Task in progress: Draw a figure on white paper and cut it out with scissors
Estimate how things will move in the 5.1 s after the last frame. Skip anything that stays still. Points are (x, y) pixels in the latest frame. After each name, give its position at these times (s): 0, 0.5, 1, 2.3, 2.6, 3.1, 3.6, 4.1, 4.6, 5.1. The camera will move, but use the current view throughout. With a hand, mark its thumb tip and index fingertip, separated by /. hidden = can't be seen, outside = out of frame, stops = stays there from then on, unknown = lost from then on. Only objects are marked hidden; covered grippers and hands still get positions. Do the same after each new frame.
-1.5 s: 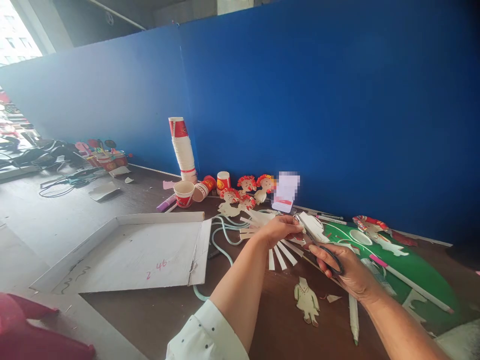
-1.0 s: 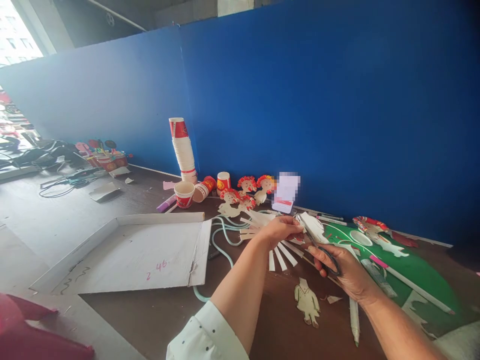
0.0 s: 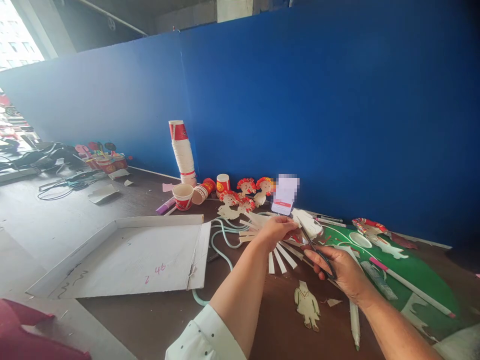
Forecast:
black-handled scissors: (315, 248) (315, 250) (315, 249) (315, 250) (316, 249) (316, 249) (317, 248) (316, 248) (313, 251) (335, 237)
white paper piece with drawn figure: (307, 224) (304, 225) (306, 227) (307, 229) (307, 230) (308, 229) (308, 229) (308, 228) (288, 213) (315, 239)
left hand: (302, 223)/(296, 228) (299, 224)/(293, 228) (300, 227)/(295, 231) (302, 228)/(297, 231) (302, 229)/(297, 231) (303, 228)/(297, 230) (305, 227)/(296, 229) (306, 227)/(296, 229) (284, 211)/(281, 216) (309, 239)/(305, 241)
right hand: (306, 251)/(301, 251) (306, 252)/(300, 252) (306, 250)/(305, 259) (307, 252)/(314, 268) (307, 253)/(315, 268) (307, 251)/(313, 267) (309, 250)/(317, 268) (308, 252)/(313, 265) (304, 258)/(305, 257) (320, 240)/(321, 232)

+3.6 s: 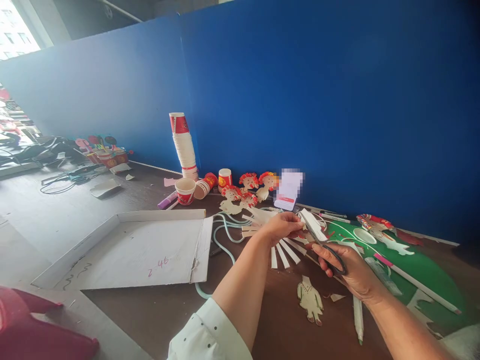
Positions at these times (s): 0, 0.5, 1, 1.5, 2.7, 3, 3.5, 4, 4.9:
black-handled scissors: (321, 244) (321, 244) (317, 246) (340, 232) stops
white paper piece with drawn figure: (312, 224) (313, 224) (291, 209) (319, 235) (326, 237) stops
left hand: (310, 223)/(299, 225) (310, 222)/(300, 224) (288, 207)/(284, 211) (313, 234)/(308, 236) (321, 236)/(320, 235) (320, 236)/(318, 235) (315, 231)/(316, 232) (326, 235)/(317, 236) (324, 235)/(315, 236)
right hand: (313, 245)/(321, 263) (312, 247)/(317, 261) (308, 253)/(309, 252) (325, 236)/(326, 227) (332, 236)/(332, 225) (329, 237)/(331, 225) (331, 237)/(331, 224) (330, 237)/(330, 223) (325, 237)/(328, 222)

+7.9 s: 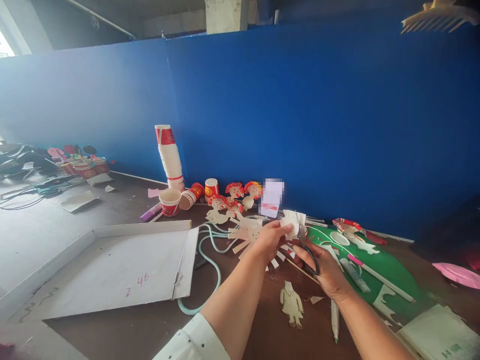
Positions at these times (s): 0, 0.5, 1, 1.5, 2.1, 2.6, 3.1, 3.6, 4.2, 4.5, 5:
left hand: (296, 223)/(294, 226) (304, 229)/(299, 230) (300, 225)/(297, 230) (305, 229)/(298, 230) (305, 230)/(299, 230) (305, 231)/(300, 230) (303, 232)/(299, 231) (302, 231)/(298, 231) stops
right hand: (295, 247)/(293, 251) (295, 246)/(298, 256) (296, 243)/(297, 252) (301, 243)/(302, 253) (300, 245)/(297, 249) (300, 244)/(301, 253) (299, 245)/(302, 255) (297, 242)/(298, 251) stops

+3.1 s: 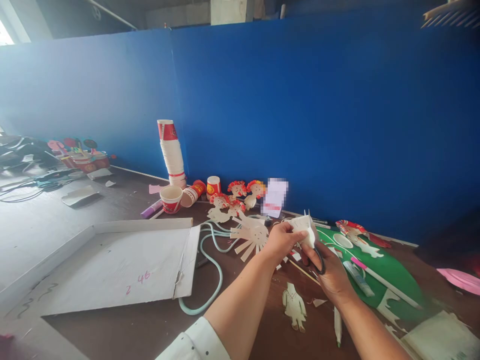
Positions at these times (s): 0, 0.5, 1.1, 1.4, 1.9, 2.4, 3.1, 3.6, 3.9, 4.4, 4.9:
left hand: (308, 233)/(303, 233) (307, 232)/(302, 233) (306, 232)/(301, 233) (307, 231)/(302, 233) (303, 231)/(299, 233) (302, 231)/(298, 234) stops
right hand: (303, 247)/(306, 257) (301, 243)/(301, 252) (300, 243)/(299, 251) (300, 242)/(301, 253) (301, 245)/(301, 252) (303, 244)/(299, 246) (302, 246)/(297, 243) (301, 246)/(300, 253) (301, 246)/(299, 250) (301, 247)/(300, 253) (301, 247)/(305, 259)

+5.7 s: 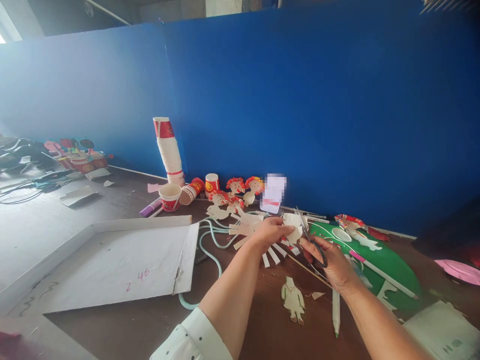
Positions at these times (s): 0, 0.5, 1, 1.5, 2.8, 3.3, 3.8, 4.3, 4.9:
right hand: (301, 240)/(305, 254) (302, 241)/(307, 254) (302, 242)/(304, 252) (304, 242)/(302, 251) (301, 244)/(300, 253) (301, 244)/(296, 248) (300, 244)/(299, 252) (300, 245)/(301, 256) (299, 247)/(295, 248)

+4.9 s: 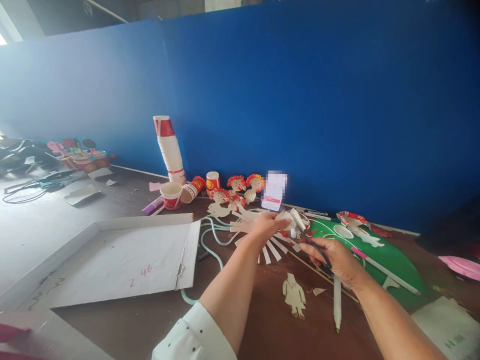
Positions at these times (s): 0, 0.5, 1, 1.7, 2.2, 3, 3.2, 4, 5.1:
left hand: (291, 220)/(289, 221) (293, 223)/(289, 226) (292, 224)/(287, 228) (291, 223)/(287, 227) (293, 222)/(289, 226) (297, 226)/(290, 229) (297, 226)/(289, 229) (299, 224)/(292, 227) (302, 223)/(292, 226)
right hand: (300, 244)/(296, 245) (300, 245)/(296, 247) (300, 245)/(295, 245) (300, 244)/(297, 247) (299, 245)/(297, 248) (299, 243)/(301, 253) (299, 244)/(303, 256) (300, 241)/(299, 248) (300, 242)/(311, 259)

